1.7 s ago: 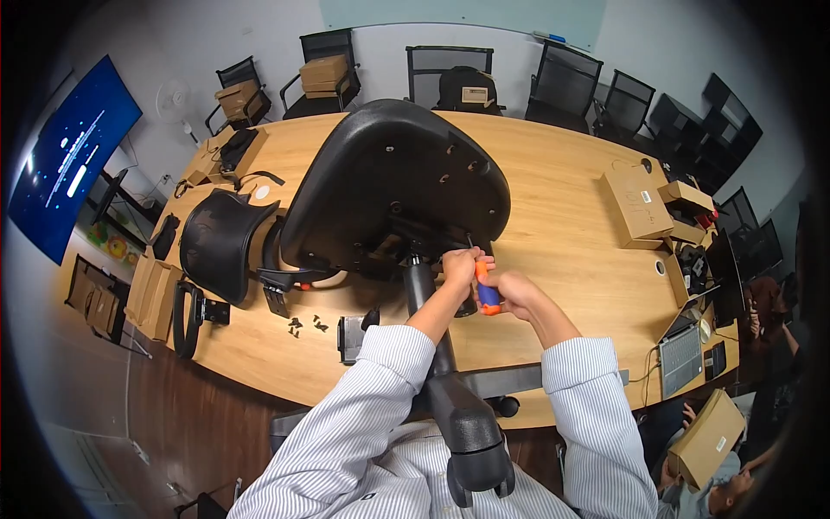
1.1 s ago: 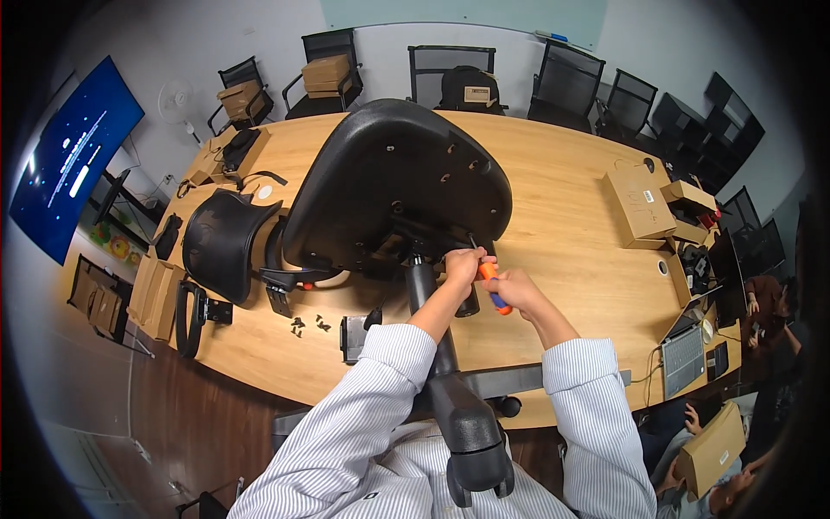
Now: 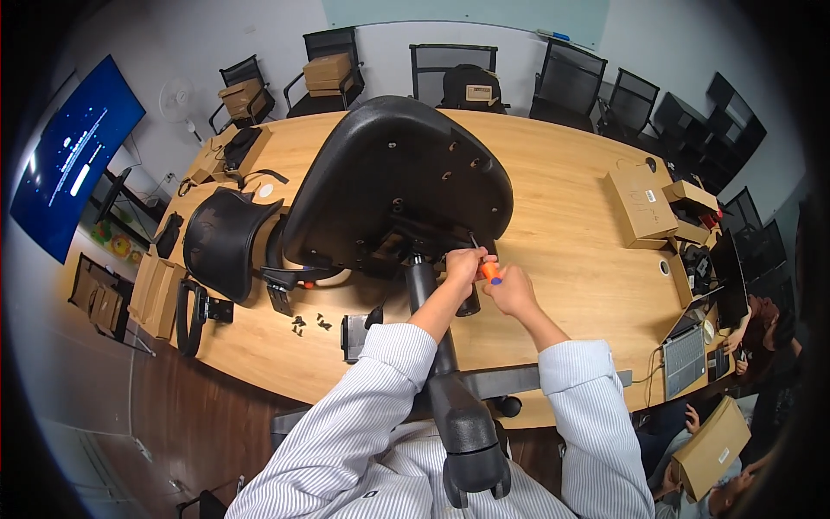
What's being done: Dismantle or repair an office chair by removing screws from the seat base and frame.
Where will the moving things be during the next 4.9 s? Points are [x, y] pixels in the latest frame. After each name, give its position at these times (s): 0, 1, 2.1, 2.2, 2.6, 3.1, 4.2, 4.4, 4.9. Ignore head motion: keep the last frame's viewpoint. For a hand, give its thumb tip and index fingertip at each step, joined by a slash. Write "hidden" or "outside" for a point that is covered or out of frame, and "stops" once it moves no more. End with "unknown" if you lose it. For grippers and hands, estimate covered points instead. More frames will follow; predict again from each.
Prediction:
orange and blue screwdriver: [490, 272] [482, 270] [479, 270] [483, 266] [472, 277] stops
left hand: [483, 248]/[486, 253] [427, 156]/[419, 124] [422, 153]/[411, 122] stops
right hand: [488, 279]/[497, 278] [474, 275]/[490, 273] [475, 271]/[487, 273] [479, 271]/[492, 266] [464, 273]/[473, 283] [469, 265]/[476, 284] [467, 266]/[475, 271] [464, 271]/[473, 271] [462, 266]/[465, 276]

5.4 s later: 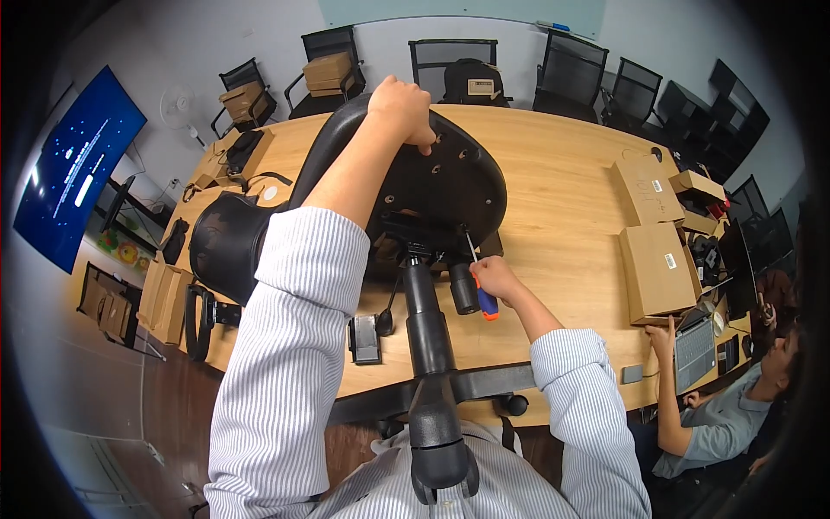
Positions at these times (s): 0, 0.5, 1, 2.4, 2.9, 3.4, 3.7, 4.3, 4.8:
orange and blue screwdriver: [480, 279] [486, 276] [493, 262] [459, 260] [469, 260] [494, 275] [471, 249] [477, 243] [485, 253]
black padded chair seat: [399, 180] [404, 179] hidden [396, 180] [398, 179] [397, 177] [392, 179] [392, 174] [383, 182]
right hand: [467, 268]/[475, 278] [472, 264]/[477, 265] [484, 258]/[488, 259] [466, 229]/[462, 233] [464, 230]/[468, 237] [469, 248]/[473, 258] [457, 236]/[466, 243] [467, 236]/[474, 246] [472, 234]/[478, 245]

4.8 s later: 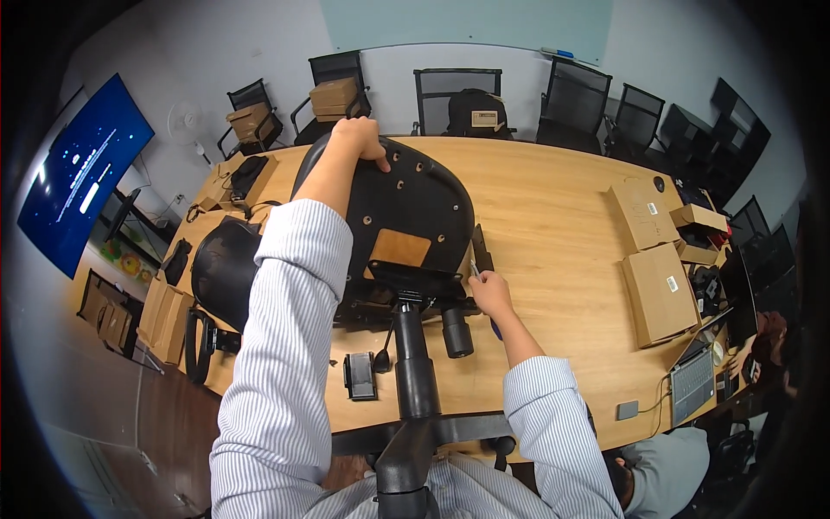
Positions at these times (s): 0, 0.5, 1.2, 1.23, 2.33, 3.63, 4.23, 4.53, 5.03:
orange and blue screwdriver: [485, 296] [486, 282] [466, 297] [465, 296] [357, 362] [410, 270] [426, 249] [449, 273] [548, 325]
black padded chair seat: [385, 224] [373, 232] [333, 245] [330, 247] [300, 257] [347, 210] [387, 222] [380, 219] [380, 204]
wheeled chair base with column and mechanism: [415, 381] [416, 378] [400, 377] [400, 376] [379, 373] stops
left hand: [384, 170]/[370, 139] [364, 179]/[363, 142] [298, 190]/[293, 160] [292, 193]/[286, 165] [270, 203]/[257, 199] [314, 211]/[309, 189] [370, 251]/[367, 219] [390, 248]/[392, 213] [379, 253]/[386, 228]
right hand: [473, 276]/[478, 288] [465, 255]/[465, 257] [442, 267]/[446, 272] [442, 270]/[446, 275] [339, 377]/[343, 377] [424, 220]/[398, 225] [440, 210]/[419, 209] [451, 238]/[443, 246] [507, 319]/[511, 330]

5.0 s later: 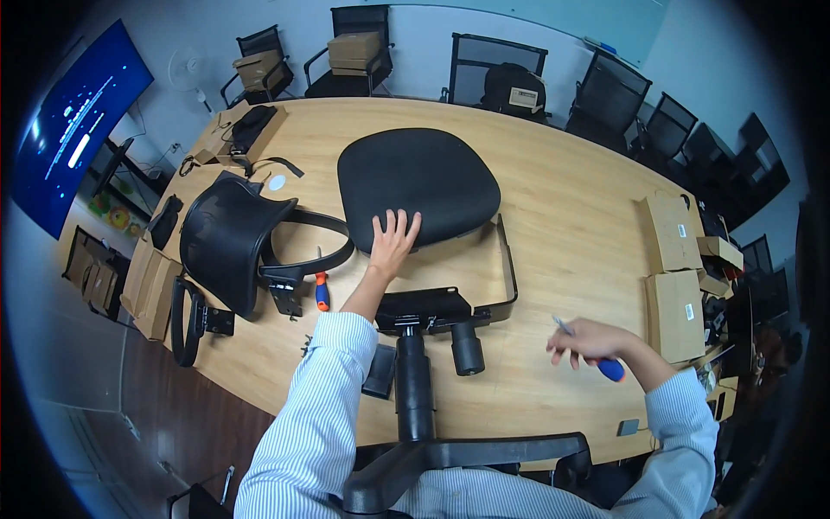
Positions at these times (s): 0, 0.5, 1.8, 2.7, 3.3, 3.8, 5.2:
orange and blue screwdriver: [593, 354] [596, 446] [590, 509] outside [674, 469] [649, 475] [636, 471]
wheeled chair base with column and mechanism: [414, 389] [417, 391] [423, 397] [563, 407] [602, 396] [599, 396] [585, 389]
left hand: [404, 240]/[417, 213] [404, 244]/[420, 221] [438, 391]/[428, 388] [575, 372]/[557, 363] [600, 324]/[583, 331] [590, 334]/[578, 343] [538, 347]/[526, 334]
right hand: [554, 343]/[552, 352] [559, 467]/[559, 439] [612, 494]/[579, 450] [696, 504]/[680, 455] [725, 434]/[710, 409] [695, 450]/[687, 429] [682, 447]/[664, 436]

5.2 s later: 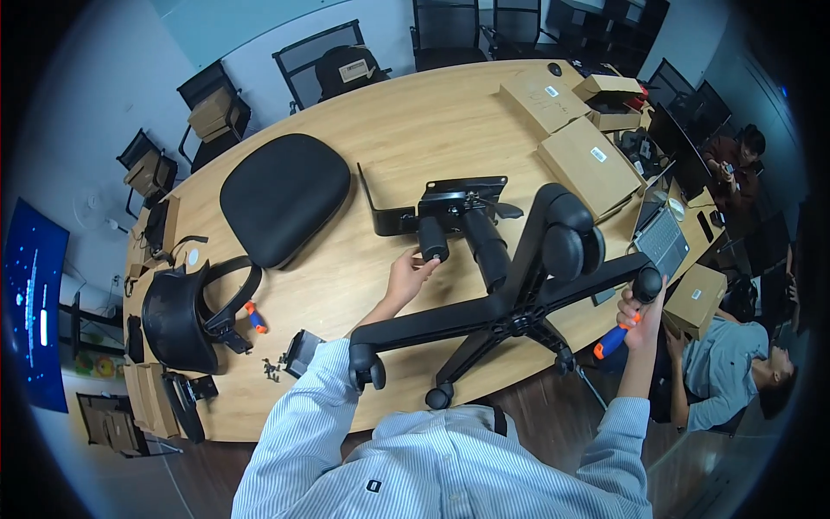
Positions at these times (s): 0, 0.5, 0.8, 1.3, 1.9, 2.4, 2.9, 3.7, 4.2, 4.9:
orange and blue screwdriver: [624, 330] [525, 418] [508, 415] [495, 395] [470, 280] [441, 310] [416, 334] [477, 299] [487, 281] [586, 389]
wheeled chair base with column and mechanism: [499, 276] [500, 274] [500, 272] [500, 272] [500, 270] [483, 286] [464, 293] [498, 281] [505, 279] [510, 280]
left hand: [437, 263]/[424, 259] [438, 255]/[439, 266] [437, 255]/[440, 265] [437, 256]/[437, 266] [435, 225]/[443, 230] [427, 241]/[432, 250] [416, 231]/[418, 239] [473, 199]/[471, 211] [505, 199]/[497, 210] [522, 191]/[515, 203]
right hand: [663, 279]/[631, 278] [539, 396]/[523, 397] [501, 425]/[503, 403] [494, 406]/[496, 378] [468, 296]/[472, 269] [447, 330]/[448, 294] [430, 353]/[420, 318] [478, 318]/[484, 281] [481, 301]/[499, 267] [588, 392]/[584, 360]

